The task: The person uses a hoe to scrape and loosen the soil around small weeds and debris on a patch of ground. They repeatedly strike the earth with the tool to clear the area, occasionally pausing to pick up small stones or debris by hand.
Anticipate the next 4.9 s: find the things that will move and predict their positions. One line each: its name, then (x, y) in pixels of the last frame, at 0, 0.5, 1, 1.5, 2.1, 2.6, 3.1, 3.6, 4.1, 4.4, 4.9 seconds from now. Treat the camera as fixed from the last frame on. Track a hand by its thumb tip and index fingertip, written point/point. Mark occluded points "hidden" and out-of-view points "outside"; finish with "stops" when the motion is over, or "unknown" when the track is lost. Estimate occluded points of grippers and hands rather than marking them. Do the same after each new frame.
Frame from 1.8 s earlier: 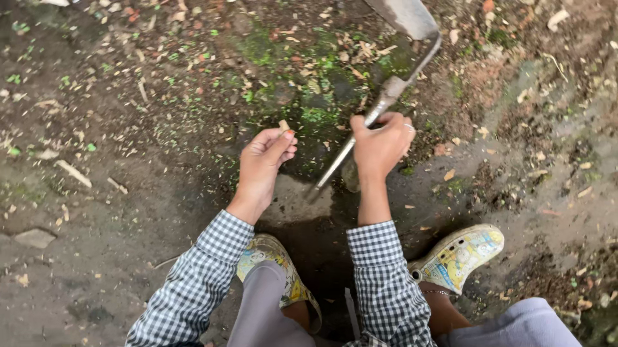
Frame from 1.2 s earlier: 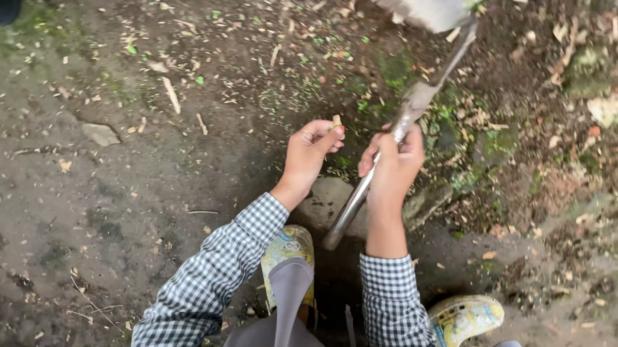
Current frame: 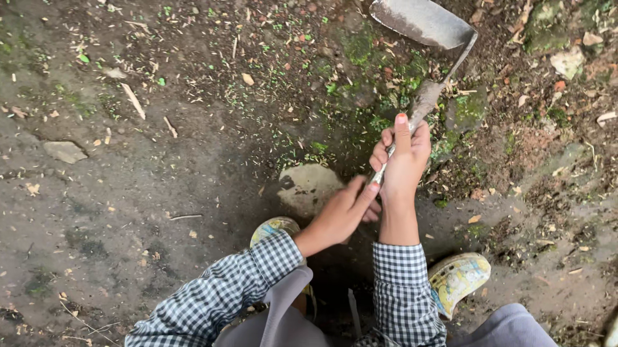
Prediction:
metal hand hoe: (427, 96) (482, 94) (462, 95) (442, 99) (420, 83) (387, 75) (378, 92) (378, 100) (361, 111) (354, 120) (365, 136)
left hand: (373, 187)/(372, 184) (396, 180)/(390, 179) (394, 190)/(388, 182) (376, 191)/(380, 195) (372, 185)/(377, 192) (359, 176)/(370, 186) (355, 185)/(369, 188) (356, 187)/(369, 180) (358, 197)/(362, 173) (357, 203)/(359, 179) (362, 211)/(368, 198)
right hand: (405, 117)/(402, 127) (455, 110)/(433, 112) (439, 111)/(419, 117) (416, 119)/(403, 123) (395, 106)/(389, 116) (365, 97)/(365, 105) (364, 114)/(361, 120) (365, 121)/(361, 124) (351, 132)/(351, 135) (346, 136)/(346, 139) (361, 147)/(358, 148)

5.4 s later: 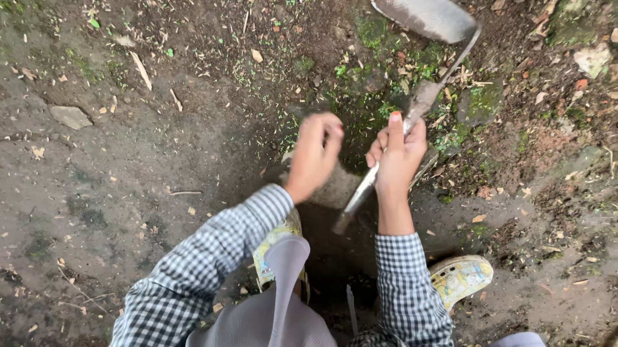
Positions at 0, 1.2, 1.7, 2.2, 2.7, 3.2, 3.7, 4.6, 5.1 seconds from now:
metal hand hoe: (424, 97) (344, 30) (344, 30) (344, 30) (344, 30) (357, 112) (364, 141) (352, 160) (335, 167)
dark mossy stone: (304, 67) (304, 67) (298, 38) hidden hidden hidden hidden hidden hidden
left hand: (336, 132)/(334, 127) (264, 21)/outside (260, 29)/(259, 9) outside (332, 66)/(317, 75) (326, 165)/(318, 142) (328, 191)/(322, 172) (346, 243)/(352, 222) (347, 248)/(350, 235)
right hand: (398, 115)/(396, 125) (304, 12)/outside (272, 18)/outside outside (369, 27)/(365, 33) (357, 126)/(361, 130) (349, 138)/(352, 144) (371, 162)/(342, 172) (350, 166)/(334, 182)

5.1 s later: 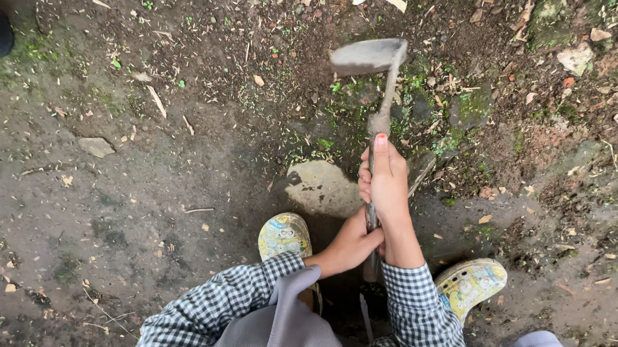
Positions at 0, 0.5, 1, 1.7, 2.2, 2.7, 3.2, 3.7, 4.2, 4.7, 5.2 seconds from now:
metal hand hoe: (379, 125) (390, 130) (385, 128) (461, 60) (450, 57) (449, 62) (452, 57) (392, 90) (418, 111) (432, 124) (430, 122)
left hand: (385, 227)/(387, 213) (389, 231)/(389, 218) (390, 229)/(388, 217) (395, 191)/(385, 185) (390, 193)/(381, 188) (397, 199)/(388, 194) (394, 192)/(383, 189) (387, 211)/(384, 200) (388, 218)/(385, 211) (392, 222)/(392, 211) (398, 220)/(403, 208)
right hand: (386, 137)/(368, 157) (387, 144)/(371, 164) (393, 138)/(373, 160) (468, 84)/(426, 100) (450, 79)/(410, 100) (462, 84)/(420, 104) (458, 76)/(418, 97) (410, 101)/(381, 127) (427, 125)/(391, 144) (433, 142)/(399, 159) (417, 141)/(395, 159)

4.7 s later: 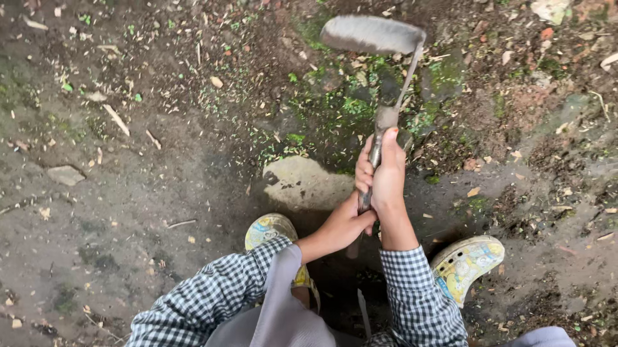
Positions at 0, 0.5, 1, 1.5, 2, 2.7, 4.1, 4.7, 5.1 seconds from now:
metal hand hoe: (386, 118) (379, 120) (371, 123) (369, 122) (366, 126) (376, 122) (395, 118) (415, 121) (420, 125)
left hand: (375, 215)/(374, 204) (380, 213)/(384, 199) (377, 215)/(380, 201) (376, 212)/(377, 196) (379, 216)/(379, 196) (381, 215)/(382, 193) (383, 214)/(380, 207) (391, 221)/(387, 218) (390, 223)/(394, 206)
right hand: (400, 131)/(369, 152) (384, 132)/(366, 152) (379, 134)/(363, 154) (374, 134)/(360, 156) (372, 138)/(360, 159) (382, 135)/(366, 154) (397, 131)/(377, 149) (424, 135)/(396, 152) (430, 137)/(399, 154)

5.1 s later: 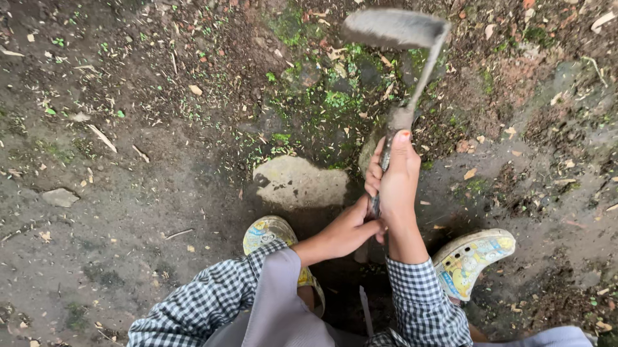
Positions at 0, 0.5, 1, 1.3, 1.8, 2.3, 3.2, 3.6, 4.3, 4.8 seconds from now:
metal hand hoe: (400, 120) (398, 113) (397, 114) (398, 108) (390, 111) (401, 111) (377, 113) (376, 111) (360, 119) (360, 124)
left hand: (383, 223)/(386, 204) (379, 216)/(381, 194) (383, 219)/(384, 197) (378, 215)/(376, 199) (377, 220)/(376, 203) (374, 214)/(370, 203) (370, 223)/(372, 201) (370, 219)/(372, 194) (363, 217)/(366, 203) (364, 216)/(364, 207)
right hand: (408, 132)/(381, 152) (403, 125)/(376, 146) (408, 124)/(379, 146) (407, 121)/(377, 145) (403, 124)/(373, 148) (409, 126)/(376, 145) (391, 126)/(361, 149) (391, 122)/(361, 147) (368, 132)/(347, 152) (363, 138)/(345, 157)

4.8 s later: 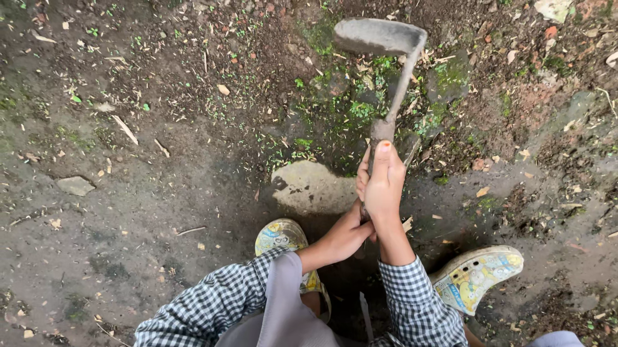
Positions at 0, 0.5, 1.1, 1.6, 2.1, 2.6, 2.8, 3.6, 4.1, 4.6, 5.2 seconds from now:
metal hand hoe: (382, 130) (370, 127) (476, 124) (468, 123) (458, 119) (467, 123) (457, 122) (444, 127) (431, 128) (422, 76) (350, 44)
left hand: (377, 222)/(378, 213) (377, 223)/(377, 220) (405, 221)/(405, 211) (407, 218)/(402, 214) (408, 221)/(405, 213) (412, 221)/(406, 212) (411, 232)/(415, 211) (403, 226)/(408, 202) (389, 215)/(390, 201) (378, 188)/(378, 176) (351, 169)/(348, 142)
right hand: (387, 144)/(366, 161) (378, 140)/(360, 161) (485, 139)/(441, 149) (475, 138)/(438, 148) (472, 134)/(433, 148) (481, 135)/(438, 149) (472, 133)/(432, 153) (461, 139)/(422, 154) (446, 139)/(406, 153) (425, 90)/(393, 101) (347, 52)/(339, 75)

